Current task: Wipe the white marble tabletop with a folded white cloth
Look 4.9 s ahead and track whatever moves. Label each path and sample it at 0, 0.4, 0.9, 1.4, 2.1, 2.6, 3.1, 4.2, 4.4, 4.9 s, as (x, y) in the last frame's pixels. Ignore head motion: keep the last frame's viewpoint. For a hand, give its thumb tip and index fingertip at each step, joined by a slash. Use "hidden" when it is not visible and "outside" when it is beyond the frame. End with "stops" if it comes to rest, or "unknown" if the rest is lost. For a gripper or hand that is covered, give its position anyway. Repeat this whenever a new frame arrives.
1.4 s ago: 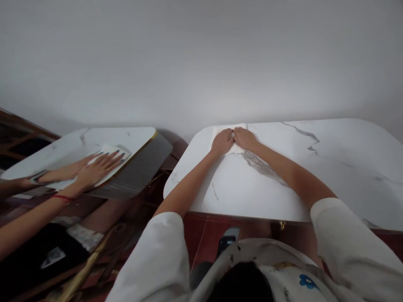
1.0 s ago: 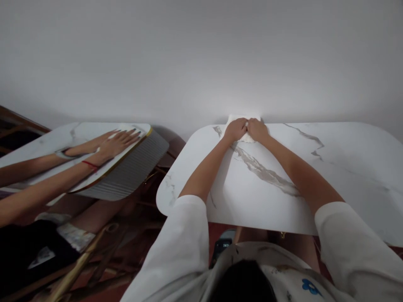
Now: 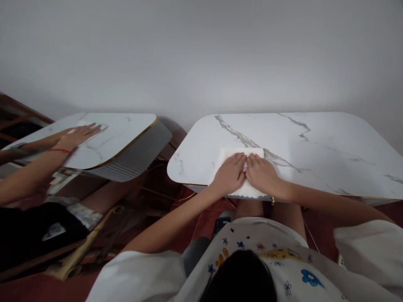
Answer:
folded white cloth: (243, 170) (258, 137) (257, 116) (257, 141) (274, 154) (261, 122) (275, 122) (284, 143) (280, 129) (285, 116)
left hand: (243, 170)/(249, 156) (261, 137)/(264, 130) (258, 114)/(261, 112) (257, 141)/(262, 133) (278, 153)/(280, 145) (263, 120)/(265, 118) (279, 122)/(281, 118) (289, 142)/(288, 135) (284, 129)/(283, 124) (288, 114)/(288, 113)
right hand: (246, 168)/(246, 157) (265, 135)/(262, 130) (262, 114)/(261, 112) (262, 140)/(261, 133) (282, 153)/(278, 144) (267, 120)/(263, 115) (281, 122)/(279, 117) (293, 141)/(288, 133) (288, 127)/(283, 122) (292, 114)/(290, 113)

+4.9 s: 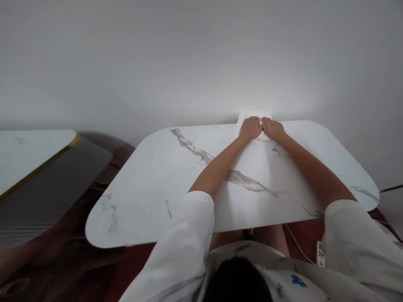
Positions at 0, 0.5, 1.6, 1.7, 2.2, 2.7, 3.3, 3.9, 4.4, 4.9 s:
folded white cloth: (257, 126) (250, 164) (261, 135) (261, 129) (272, 152) (300, 190) (271, 134) (295, 142) (296, 191) (313, 163)
left hand: (260, 124)/(260, 122) (253, 165)/(257, 153) (267, 133)/(265, 129) (267, 128)/(265, 124) (275, 153)/(277, 144) (305, 195)/(304, 177) (278, 132)/(276, 129) (300, 143)/(301, 138) (303, 195)/(304, 177) (319, 160)/(321, 153)
right hand: (263, 123)/(262, 121) (257, 164)/(257, 154) (269, 132)/(264, 126) (269, 127)/(265, 121) (279, 153)/(278, 146) (308, 191)/(305, 176) (279, 131)/(275, 127) (303, 142)/(303, 140) (307, 191)/(304, 176) (325, 164)/(319, 152)

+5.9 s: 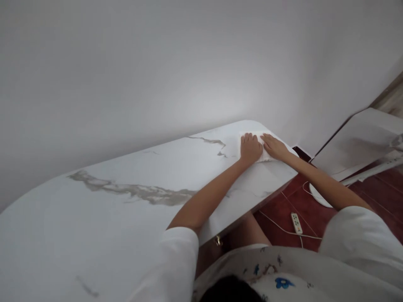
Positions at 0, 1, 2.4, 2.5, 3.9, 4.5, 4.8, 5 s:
folded white cloth: (258, 146) (250, 128) outside outside (114, 183) (128, 255) (153, 202) (142, 188)
left hand: (258, 143)/(256, 139) (252, 124)/(249, 124) outside outside (105, 182)/(110, 169) (120, 252)/(117, 230) (147, 199)/(146, 187) (136, 185)/(137, 176)
right hand: (264, 144)/(260, 137) (256, 125)/(253, 122) outside outside (106, 184)/(118, 175) (127, 254)/(131, 227) (152, 200)/(154, 190) (142, 185)/(145, 177)

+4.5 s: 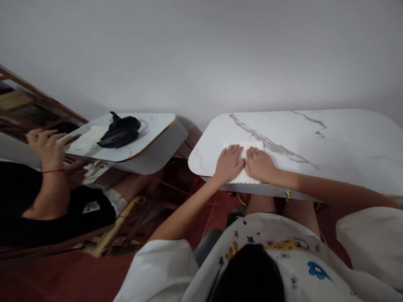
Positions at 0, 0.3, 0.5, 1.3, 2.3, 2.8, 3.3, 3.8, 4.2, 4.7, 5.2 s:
folded white cloth: (243, 162) (258, 144) (254, 134) (269, 122) (283, 140) (271, 115) (289, 125) (287, 162) (309, 148) (288, 119) (307, 125)
left hand: (242, 158)/(242, 148) (257, 140)/(258, 133) (253, 130)/(254, 125) (267, 122)/(270, 116) (285, 137)/(283, 132) (272, 112)/(271, 112) (291, 123)/(291, 118) (288, 161)/(286, 148) (313, 147)/(311, 138) (292, 117)/(291, 114) (311, 124)/(310, 119)
right hand: (246, 160)/(248, 150) (260, 141)/(261, 138) (256, 131)/(257, 128) (271, 123)/(273, 121) (290, 138)/(286, 131) (276, 112)/(275, 111) (294, 124)/(294, 119) (293, 162)/(292, 152) (318, 149)/(314, 140) (296, 117)/(293, 116) (315, 125)/(312, 122)

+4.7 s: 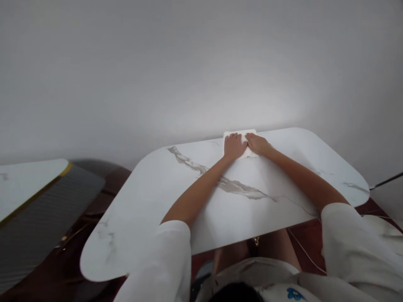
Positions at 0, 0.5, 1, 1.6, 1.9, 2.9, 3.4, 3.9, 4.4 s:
folded white cloth: (242, 143) (260, 147) (269, 196) (265, 149) (258, 139) (306, 191) (296, 154) (288, 136) (326, 173)
left hand: (245, 141)/(243, 137) (263, 146)/(261, 141) (273, 196)/(268, 179) (270, 148)/(268, 144) (262, 136)/(260, 134) (313, 193)/(306, 175) (300, 153)/(297, 149) (291, 134)/(288, 132) (333, 173)/(325, 162)
right hand: (248, 141)/(245, 139) (267, 147)/(264, 143) (279, 196)/(273, 182) (273, 148)/(269, 144) (265, 137)/(262, 133) (319, 193)/(312, 179) (305, 153)/(300, 146) (296, 134)/(292, 130) (339, 173)/(330, 164)

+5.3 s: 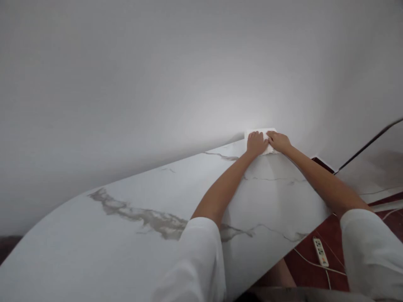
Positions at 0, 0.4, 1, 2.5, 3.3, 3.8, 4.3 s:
folded white cloth: (262, 140) (194, 160) (57, 224) (111, 196) outside (164, 235) (154, 182)
left hand: (265, 139)/(262, 137) (194, 159)/(195, 155) (59, 225)/(68, 207) (98, 195)/(109, 183) outside/(99, 273) (157, 235)/(161, 215) (150, 179)/(154, 171)
right hand: (269, 138)/(266, 136) (198, 156)/(201, 155) (53, 226)/(72, 207) (113, 191)/(109, 183) outside/(98, 275) (166, 233)/(159, 215) (159, 178)/(152, 169)

